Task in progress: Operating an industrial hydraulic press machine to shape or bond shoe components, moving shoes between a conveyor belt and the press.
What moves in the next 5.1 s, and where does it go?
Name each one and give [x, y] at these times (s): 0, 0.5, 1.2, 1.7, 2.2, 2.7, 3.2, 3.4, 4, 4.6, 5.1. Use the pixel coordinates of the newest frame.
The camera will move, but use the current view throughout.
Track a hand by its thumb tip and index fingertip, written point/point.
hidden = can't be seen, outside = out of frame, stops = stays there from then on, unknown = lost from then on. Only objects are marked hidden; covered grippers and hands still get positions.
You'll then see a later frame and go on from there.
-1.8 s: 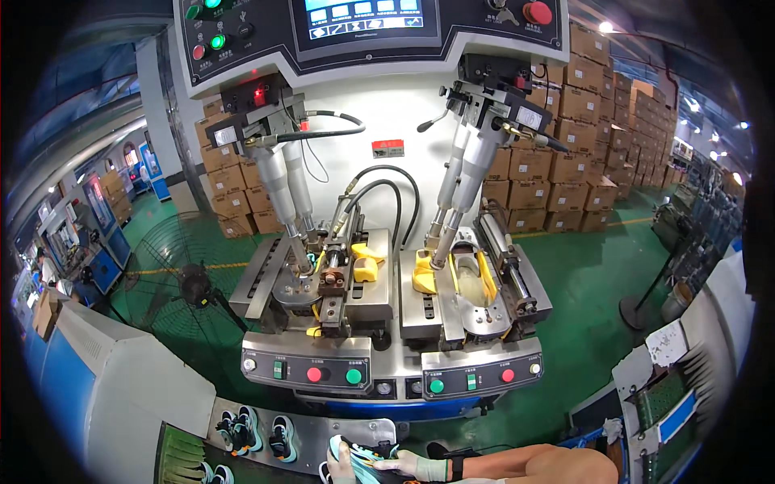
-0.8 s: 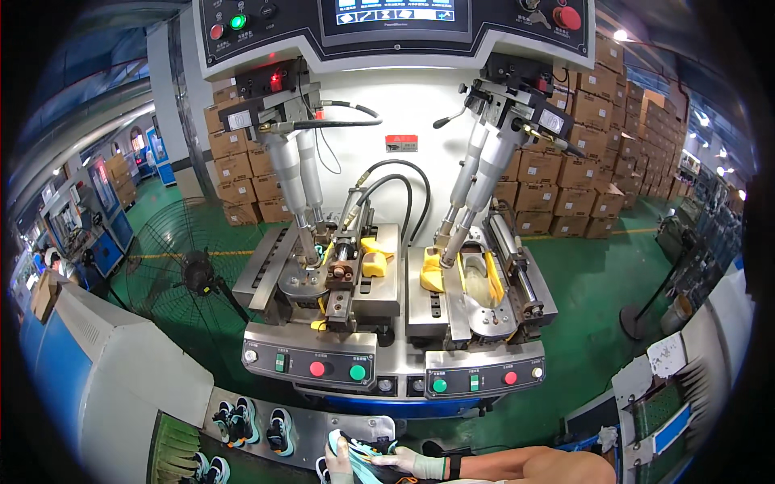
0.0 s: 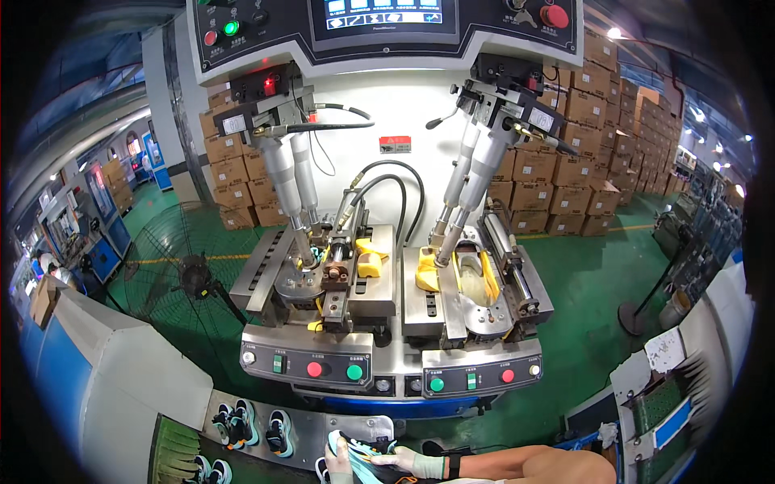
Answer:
black and turquoise sneaker: [363, 461] [369, 453] [362, 417] [394, 326] [423, 317] [312, 280] [333, 273] [330, 253] [315, 258] stops
black and turquoise sneaker: [314, 254] [314, 254] [314, 254] [314, 254] [320, 280] [293, 393] outside [333, 472] [320, 476] stops
black and turquoise sneaker: [322, 469] [322, 469] outside outside stops
black and turquoise sneaker: hidden outside outside outside outside outside outside outside outside outside [322, 476]
left hand: [341, 443]/[337, 439] [286, 453]/[273, 448] outside [316, 298]/[310, 283] [319, 276]/[307, 268] [299, 409]/[281, 405] outside [351, 470]/[331, 475] outside outside [323, 477]/[312, 466]
right hand: [375, 464]/[363, 457] [395, 452]/[387, 451] [389, 421]/[384, 416] [416, 346]/[417, 330] [443, 332]/[444, 325] [316, 274]/[318, 274] [327, 275]/[330, 278] [318, 246]/[322, 252] [375, 389]/[358, 358] [364, 481]/[360, 458] [329, 466]/[324, 466]

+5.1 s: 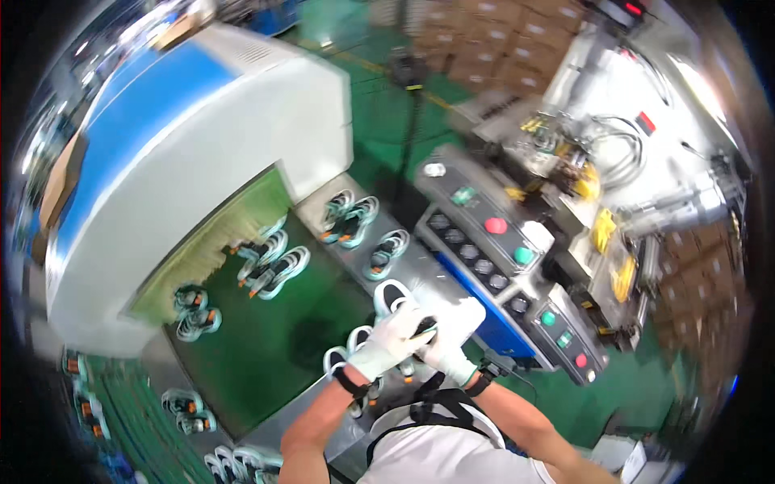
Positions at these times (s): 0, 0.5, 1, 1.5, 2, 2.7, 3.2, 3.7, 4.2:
black and turquoise sneaker: [420, 329] [447, 365] [441, 359] [438, 365] [457, 369] [452, 369] [443, 369] stops
left hand: [427, 332]/[427, 315] [453, 318]/[447, 316] [439, 312]/[438, 313] [439, 314]/[439, 316] [458, 320]/[454, 319] [450, 319]/[447, 318] [441, 318]/[441, 318] stops
right hand: [423, 322]/[414, 317] [456, 363]/[447, 363] [455, 353]/[446, 355] [450, 357]/[441, 358] [471, 367]/[461, 364] [464, 365]/[455, 363] [454, 359]/[444, 361] stops

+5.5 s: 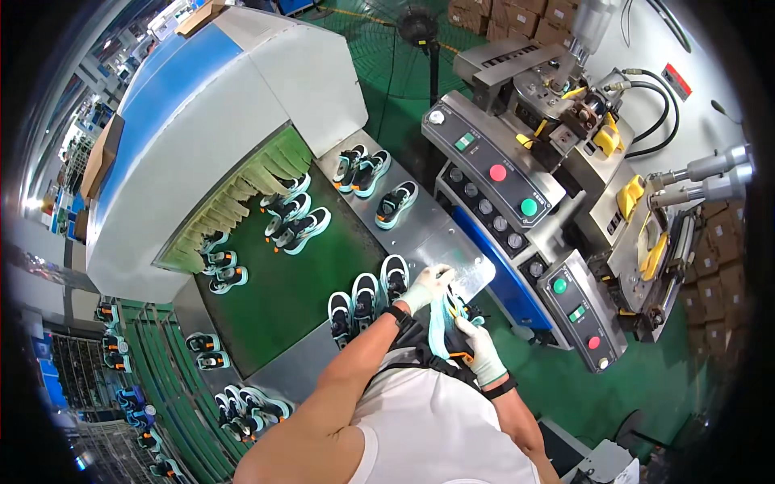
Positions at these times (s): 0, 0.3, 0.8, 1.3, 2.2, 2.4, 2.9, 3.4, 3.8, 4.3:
black and turquoise sneaker: hidden hidden [586, 90] [586, 90] [561, 107] [556, 105] [524, 69] [432, 265] [416, 274] [421, 280]
black and turquoise sneaker: [449, 324] [450, 322] [448, 326] [441, 324] [611, 231] [612, 222] [546, 109] [544, 124] [525, 106] [525, 106]
left hand: [453, 273]/[452, 272] [455, 272]/[453, 271] [448, 274]/[449, 275] [447, 272]/[448, 271] [536, 126]/[528, 111] [533, 115]/[528, 107] [467, 114]/[463, 108] [432, 311]/[414, 293] [427, 313]/[410, 295] [422, 315]/[395, 294]
right hand: [462, 320]/[453, 317] [463, 319]/[454, 316] [457, 320]/[450, 319] [453, 321]/[442, 321] [616, 261]/[610, 246] [616, 249]/[612, 239] [555, 106]/[554, 105] [540, 122]/[541, 121] [521, 128]/[531, 113] [441, 292]/[461, 267]

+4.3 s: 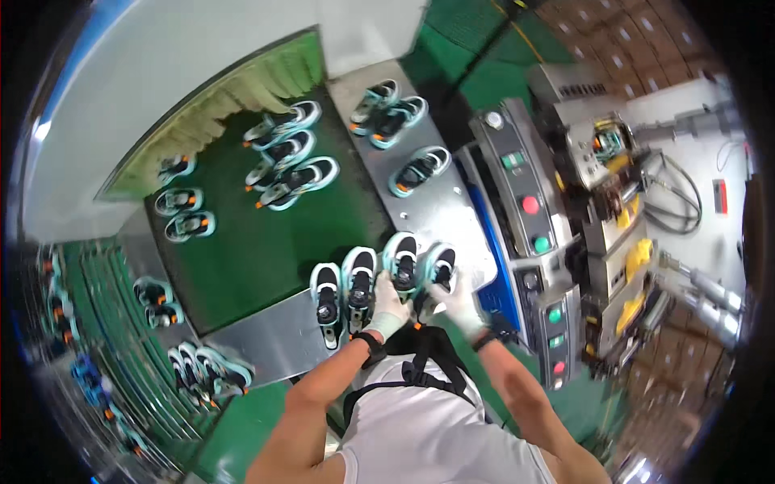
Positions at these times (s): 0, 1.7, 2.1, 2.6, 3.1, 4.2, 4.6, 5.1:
black and turquoise sneaker: [437, 278] outside stops
black and turquoise sneaker: [401, 266] outside stops
black and turquoise sneaker: [298, 183] hidden [317, 189] [316, 188] [508, 318] [633, 297] [639, 300] [648, 306]
left hand: [415, 299]/[390, 269] [495, 431]/[500, 426] [320, 206]/[316, 197] [322, 197]/[310, 185] [472, 314]/[490, 296] [449, 296]/[449, 282] [277, 266]/[265, 255] [194, 231]/[187, 229]
right hand: [444, 284]/[470, 262] [497, 475]/[500, 477] [486, 355]/[491, 350] [477, 352]/[485, 346] [503, 314]/[478, 299] [619, 292]/[615, 291] [527, 306]/[562, 296] [518, 324]/[541, 313]

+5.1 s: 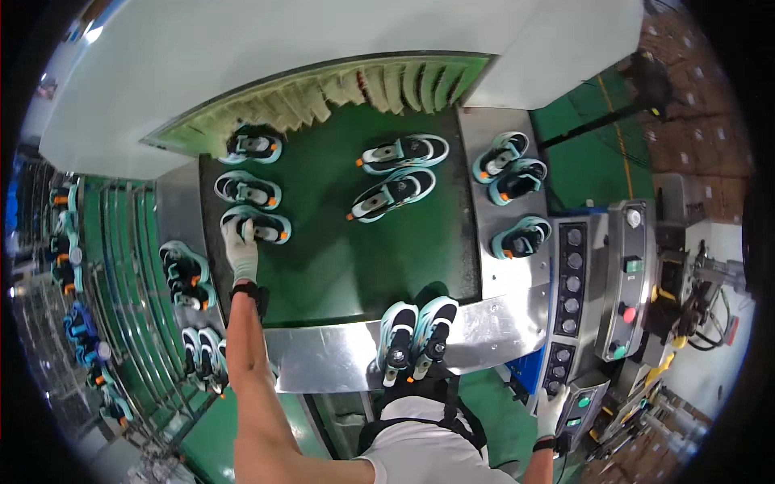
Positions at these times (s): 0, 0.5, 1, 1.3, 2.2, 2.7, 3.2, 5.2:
black and turquoise sneaker: [396, 342] [396, 342] hidden hidden [382, 331] [399, 341] stops
black and turquoise sneaker: hidden hidden [702, 290] [702, 290] [702, 290] [702, 290] [702, 290] [491, 334]
black and turquoise sneaker: [257, 226] [545, 340] [629, 420] [632, 412] [600, 389] [610, 390] [642, 400] [676, 260]
left hand: [250, 223]/[240, 217] [522, 351]/[532, 341] [632, 348]/[651, 335] [595, 331]/[608, 313] [386, 324]/[363, 307] [432, 326]/[441, 305] [640, 307]/[657, 285] [441, 354]/[428, 337]
right hand: [543, 391]/[563, 385] [487, 362]/[521, 330] [609, 429]/[614, 400] [612, 427]/[609, 400] [602, 411]/[595, 394] [599, 415]/[599, 393] [619, 416]/[622, 388] [667, 240]/[662, 238]

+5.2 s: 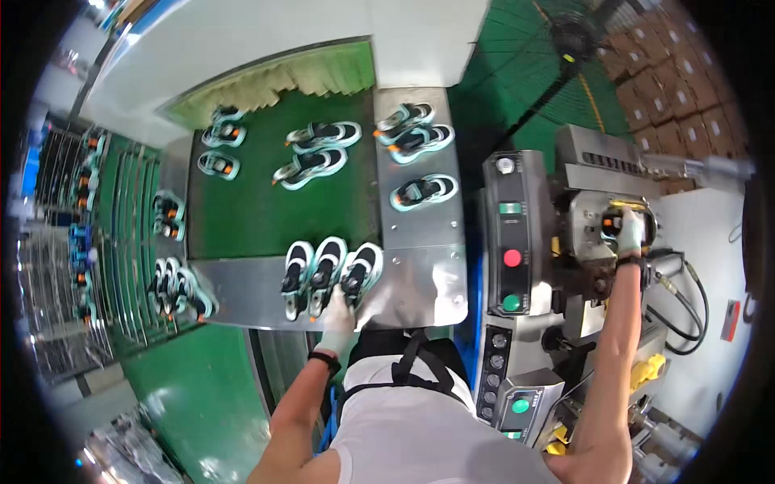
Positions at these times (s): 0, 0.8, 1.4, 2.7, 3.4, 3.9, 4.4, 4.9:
black and turquoise sneaker: [325, 276] [331, 274] [436, 441] hidden hidden outside stops
black and turquoise sneaker: [360, 273] [362, 276] [411, 470] hidden hidden outside stops
black and turquoise sneaker: [618, 418] [618, 418] [618, 418] [618, 418] [618, 418] [618, 418] [590, 381] [581, 413]
black and turquoise sneaker: [219, 165] [219, 165] [219, 165] [219, 165] [234, 197] [495, 414] outside [565, 442]
left hand: [342, 310]/[329, 290] [327, 298]/[319, 274] [404, 439]/[428, 432] [253, 205]/[247, 197] [229, 197]/[228, 193] [516, 424]/[540, 426] [583, 380]/[595, 364] [573, 391]/[574, 385]
right hand: [611, 204]/[607, 205] [346, 293]/[371, 282] [394, 466]/[397, 460] [425, 396]/[442, 394] [379, 331]/[402, 323] [480, 417]/[495, 402] outside [562, 450]/[562, 442]

